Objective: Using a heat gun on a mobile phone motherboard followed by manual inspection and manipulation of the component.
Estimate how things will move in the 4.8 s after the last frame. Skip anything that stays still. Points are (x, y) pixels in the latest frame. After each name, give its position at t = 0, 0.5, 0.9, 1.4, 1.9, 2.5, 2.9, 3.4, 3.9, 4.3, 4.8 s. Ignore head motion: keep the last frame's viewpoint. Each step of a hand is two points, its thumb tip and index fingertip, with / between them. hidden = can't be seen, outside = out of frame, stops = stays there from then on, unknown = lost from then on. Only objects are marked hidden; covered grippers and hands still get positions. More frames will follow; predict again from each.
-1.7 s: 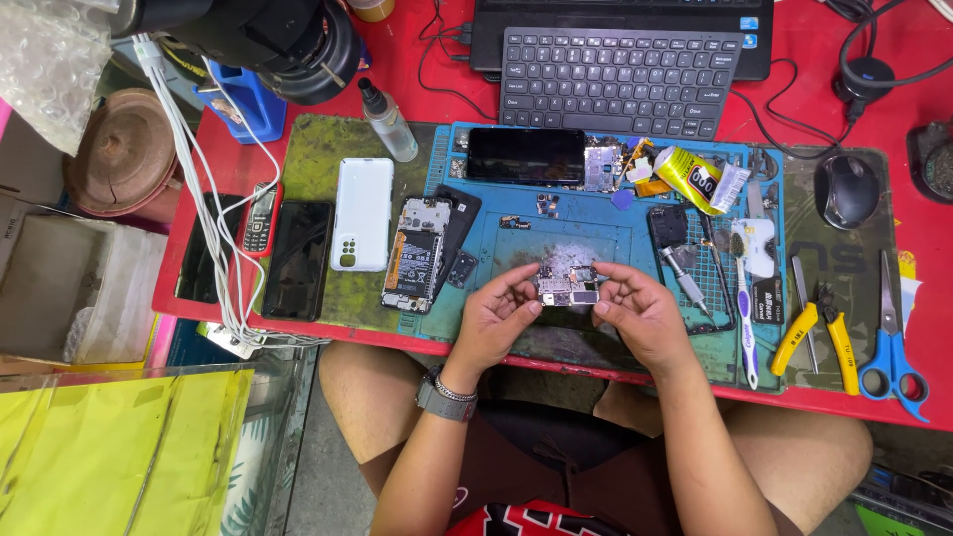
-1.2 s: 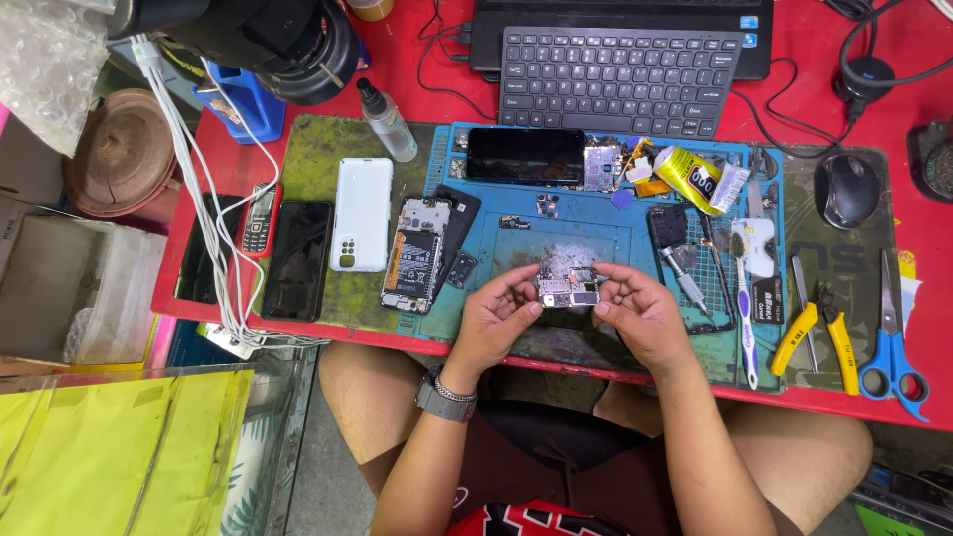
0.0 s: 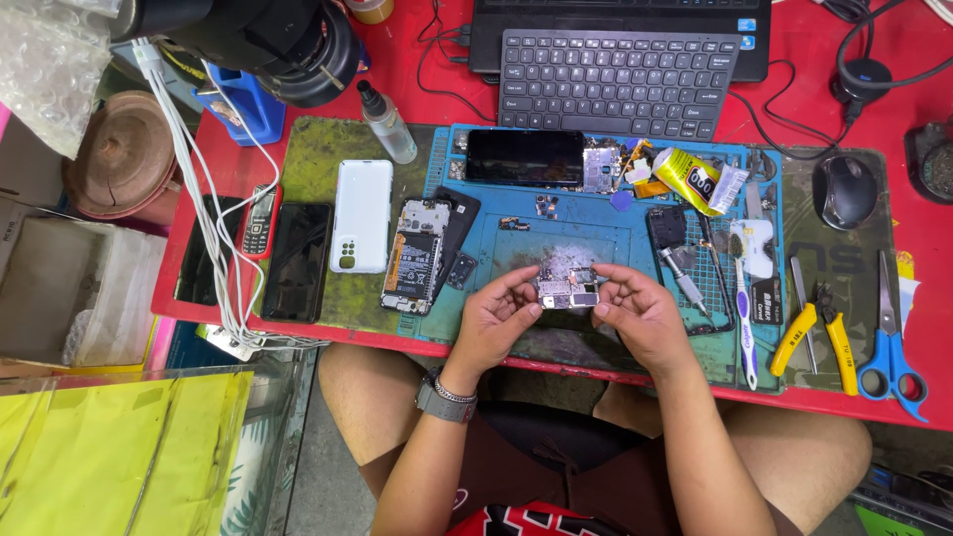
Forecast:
mobile phone motherboard: (569, 292) (568, 291) (566, 290) (567, 291) (569, 288) (569, 293) (571, 290) (581, 282) (576, 281) (587, 281) (589, 279)
left hand: (541, 308)/(534, 266) (541, 309)/(535, 266) (539, 308)/(533, 267) (539, 308)/(533, 268) (542, 309)/(534, 265) (539, 305)/(539, 269) (549, 311)/(545, 275) (562, 288)/(562, 275) (560, 291)/(546, 252) (589, 324)/(588, 266) (587, 325)/(597, 269)

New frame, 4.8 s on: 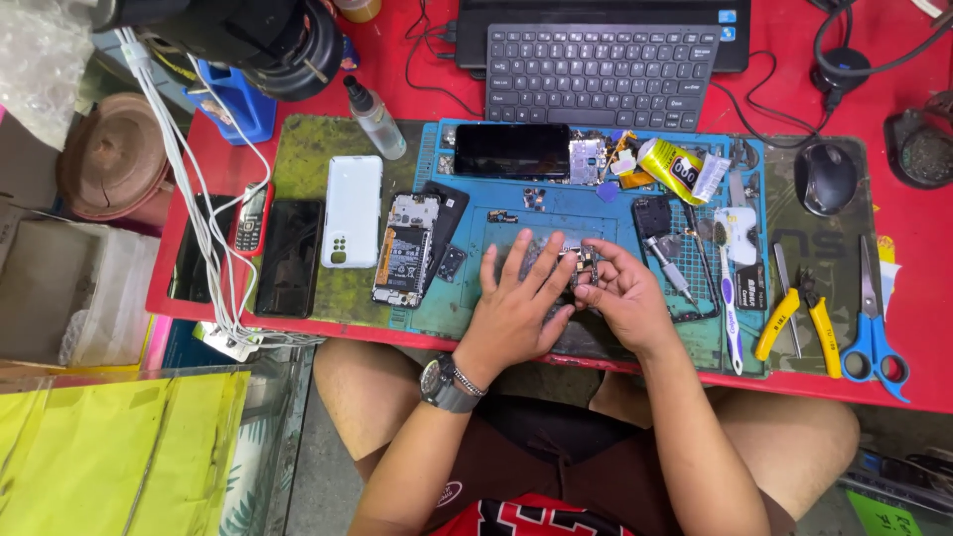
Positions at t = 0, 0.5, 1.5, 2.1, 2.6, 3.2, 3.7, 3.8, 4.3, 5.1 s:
left hand: (572, 312)/(580, 256) (563, 300)/(540, 237) (553, 292)/(532, 241) stops

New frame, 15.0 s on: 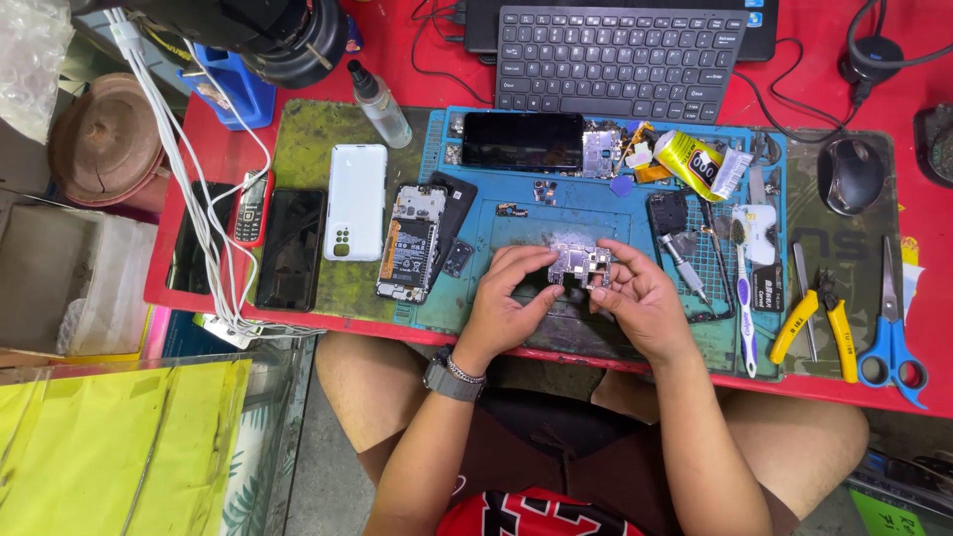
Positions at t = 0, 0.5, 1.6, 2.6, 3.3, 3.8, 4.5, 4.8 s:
mobile phone motherboard: (579, 266) (579, 268) (578, 268) (578, 270) (577, 275) (574, 279) (579, 284) (576, 287)
left hand: (561, 286)/(557, 257) (561, 287)/(555, 257) (561, 288)/(556, 260) (564, 293)/(554, 252) (563, 286)/(556, 261) (559, 285)/(553, 285) (567, 296)/(556, 293) (562, 293)/(549, 299)
right hand: (594, 295)/(604, 241) (595, 294)/(604, 243) (595, 296)/(602, 244) (593, 300)/(603, 247) (593, 296)/(596, 260) (589, 294)/(588, 280) (588, 294)/(588, 300) (586, 297)/(584, 294)

